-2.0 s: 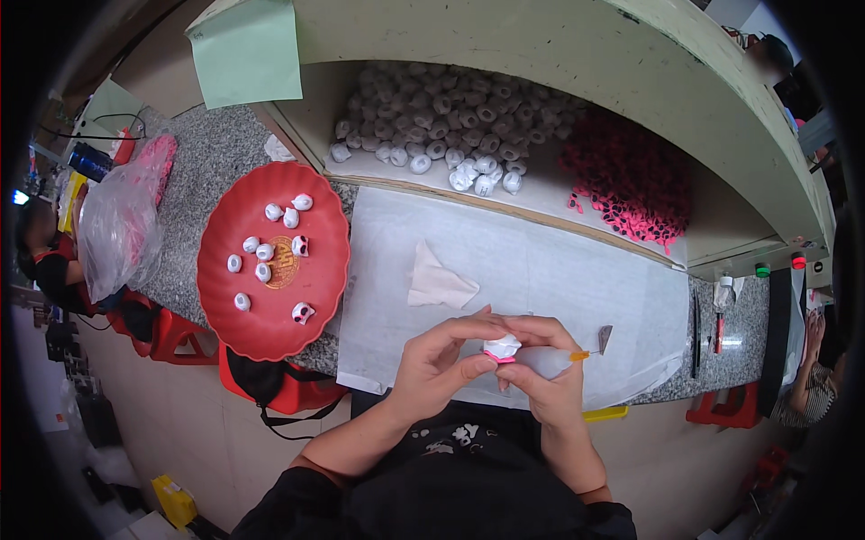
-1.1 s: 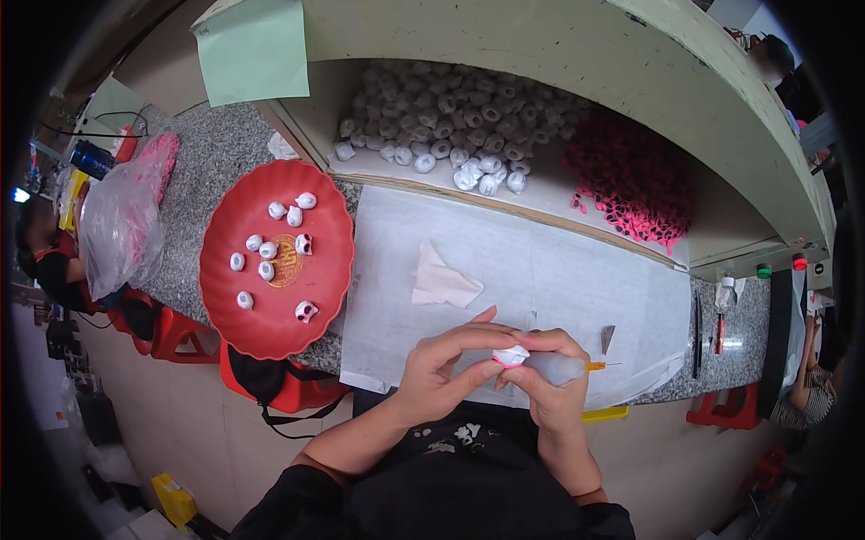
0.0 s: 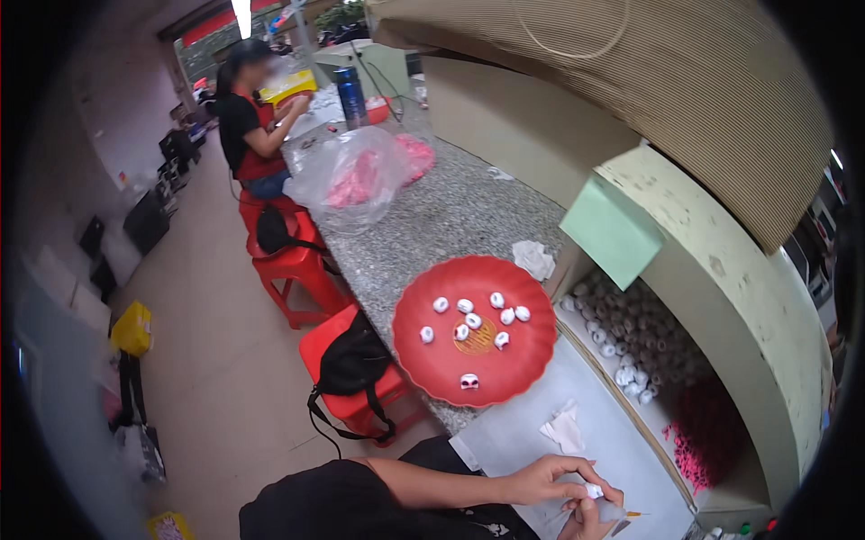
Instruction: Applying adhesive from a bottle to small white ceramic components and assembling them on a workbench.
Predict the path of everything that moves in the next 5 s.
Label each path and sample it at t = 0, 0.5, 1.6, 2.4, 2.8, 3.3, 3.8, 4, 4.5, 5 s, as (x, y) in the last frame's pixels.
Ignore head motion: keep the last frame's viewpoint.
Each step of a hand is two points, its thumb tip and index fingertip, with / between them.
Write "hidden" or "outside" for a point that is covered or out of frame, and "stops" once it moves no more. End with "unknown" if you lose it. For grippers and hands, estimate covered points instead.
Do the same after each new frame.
glue bottle with orange nozzle: (608, 513) hidden (604, 519) (601, 515) (611, 537) (618, 527) (647, 531) (635, 532) (620, 539) outside
white ceramic component with pink insert: (593, 490) hidden (581, 505) (530, 356) (504, 293) stops
white ceramic component: hidden hidden hidden hidden hidden (653, 435) (594, 477) (592, 472) (595, 480) (594, 482)
left hand: (581, 494)/(594, 487) (591, 507)/(601, 500) (571, 511)/(586, 499) (528, 365)/(540, 346) (712, 351)/(714, 341) (646, 445)/(656, 430) (581, 487)/(595, 473) stops
right hand: (591, 502)/(601, 492) (588, 509)/(607, 496) (580, 511)/(595, 495) (580, 505)/(600, 483) (592, 529)/(621, 508) (608, 535)/(624, 512) (647, 534)/(658, 531) (627, 539)/(648, 531) outside outside

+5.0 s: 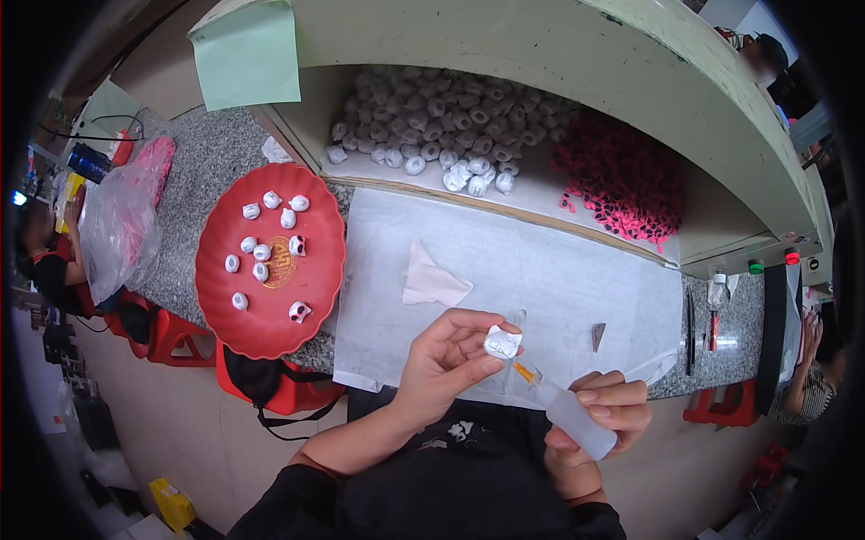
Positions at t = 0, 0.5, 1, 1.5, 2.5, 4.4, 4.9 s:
glue bottle with orange nozzle: (574, 418) (575, 423) (573, 421) (569, 425) (595, 206) (553, 352) (536, 363)
white ceramic component: (502, 342) (503, 345) (503, 348) (504, 356) (410, 301) (496, 341) (495, 355)
right hand: (530, 450)/(595, 413) (536, 456)/(599, 421) (530, 450)/(595, 422) (525, 454)/(590, 423) (588, 213)/(596, 200) (507, 357)/(520, 346) (493, 374)/(500, 346)

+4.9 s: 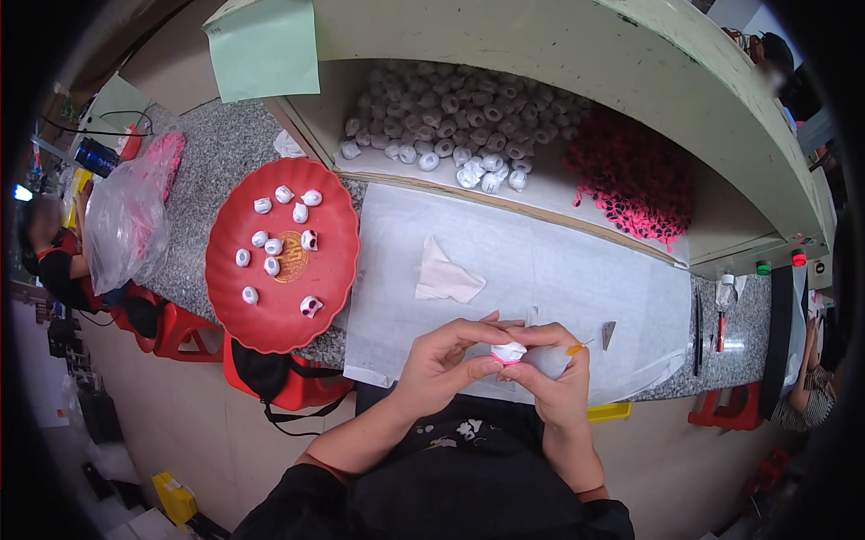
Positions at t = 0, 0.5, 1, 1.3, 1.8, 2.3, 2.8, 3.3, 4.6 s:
glue bottle with orange nozzle: (549, 359) (556, 362) (552, 360) (548, 357) (484, 281) (518, 324) (516, 336) (519, 353) (585, 369)
white ceramic component: (508, 351) (513, 355) (510, 348) (500, 339) (399, 300) (452, 322) (466, 329) (469, 344) hidden
small pink and black insert: (508, 360) (513, 364) (505, 357) (498, 350) (402, 310) (436, 325) (472, 341) (469, 355) hidden
white wiping tissue: (445, 275) (445, 275) (445, 275) (445, 275) (447, 273) (459, 345) (453, 289) stops
left hand: (494, 367)/(503, 339) (499, 372)/(509, 345) (497, 367)/(504, 332) (487, 356)/(491, 321) (390, 319)/(388, 286) (448, 337)/(452, 305) (457, 349)/(464, 316) (465, 362)/(467, 333) (301, 297)/(301, 280)
right hand: (505, 370)/(513, 342) (509, 372)/(518, 345) (513, 367)/(514, 335) (508, 368)/(507, 336) (472, 289)/(481, 268) (477, 332)/(483, 319) (470, 350)/(476, 315) (478, 360)/(481, 332) (558, 374)/(561, 340)

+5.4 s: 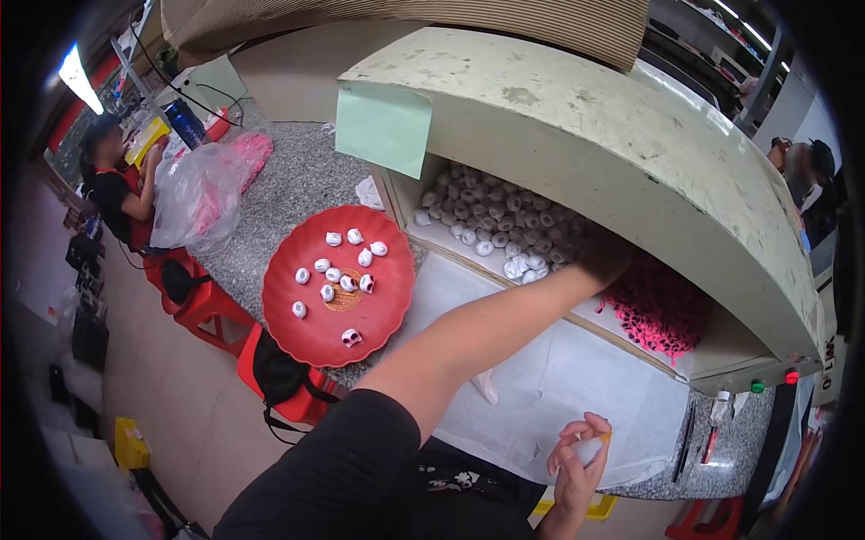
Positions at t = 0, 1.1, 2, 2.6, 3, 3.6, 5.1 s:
glue bottle with orange nozzle: (588, 448) (549, 471) (540, 478) (537, 475) (535, 475) (606, 386) (548, 421)
white ceramic component: hidden (496, 398) (499, 403) (501, 407) (499, 405) (455, 352) (497, 404)
left hand: (632, 241)/(628, 224) (486, 413)/(499, 378) unknown
right hand: (568, 449)/(588, 419) (517, 495)/(575, 472) (508, 489)/(566, 480) (497, 491)/(557, 482) (495, 492)/(554, 482) (592, 391)/(615, 383) (510, 417)/(516, 412)

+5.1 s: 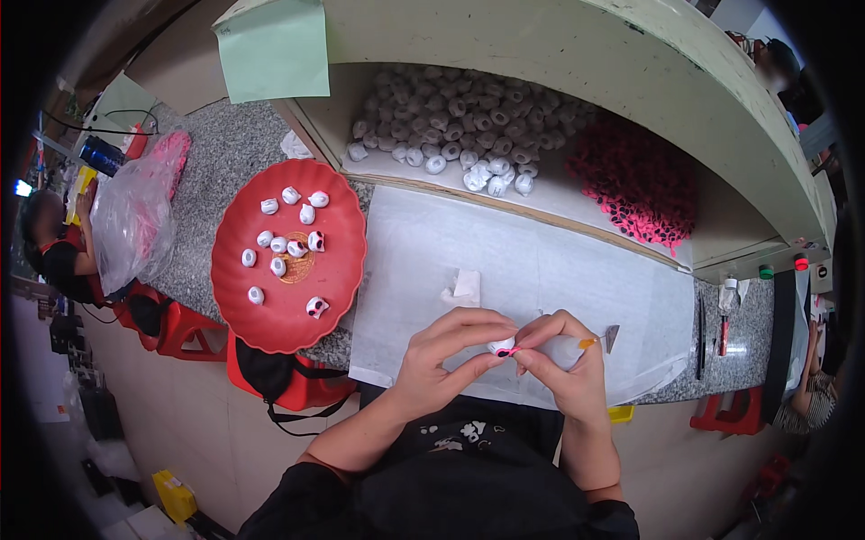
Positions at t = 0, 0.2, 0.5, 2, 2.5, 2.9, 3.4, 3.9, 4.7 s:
glue bottle with orange nozzle: (565, 352) (551, 358) (546, 355) (551, 339) (550, 348) (554, 347) (542, 359) stops
right hand: (519, 356)/(526, 348) (507, 359)/(518, 349) (507, 357)/(519, 324) (508, 344)/(513, 335) (515, 356)/(514, 341) (515, 356)/(512, 336) (503, 367)/(509, 341) (501, 368)/(509, 343) (507, 359)/(511, 336)

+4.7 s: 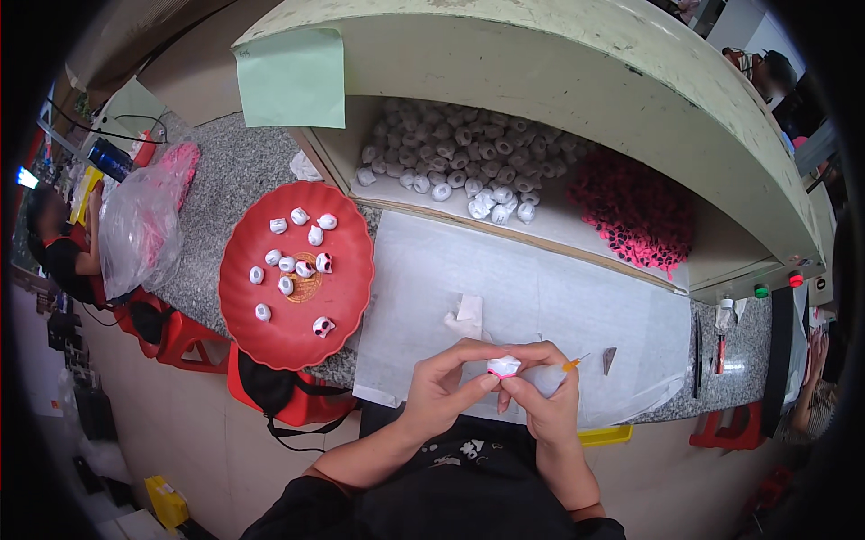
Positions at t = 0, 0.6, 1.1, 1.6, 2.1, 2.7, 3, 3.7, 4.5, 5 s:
glue bottle with orange nozzle: (546, 378) (548, 372) (552, 379) (562, 383) (568, 383) (574, 382) (578, 382) (588, 377) (585, 382) (570, 386)
white ceramic component: (504, 366) (510, 364) (510, 373) (493, 393) (504, 396) (495, 394) (490, 393) (315, 286) (315, 286) hidden
white ceramic component: hidden hidden hidden hidden hidden hidden hidden hidden (508, 303) (483, 341)
small pink and black insert: (501, 375) (508, 373) (510, 383) hidden hidden hidden hidden (317, 280) hidden hidden
left hand: (492, 381)/(502, 354) (497, 381)/(507, 353) (499, 388)/(505, 363) (505, 404)/(512, 383) (525, 392)/(529, 365) (549, 396)/(556, 371) (524, 408)/(534, 378) (531, 227)/(534, 213) (508, 311)/(510, 292) (477, 355)/(478, 333)
right hand: (507, 380)/(511, 358) (510, 380)/(515, 355) (508, 389)/(518, 362) (519, 400)/(533, 371) (538, 383)/(548, 353) (561, 391)/(569, 361) (545, 384)/(560, 365) (554, 380)/(561, 344) (572, 398)/(574, 369) (561, 404)/(567, 359)

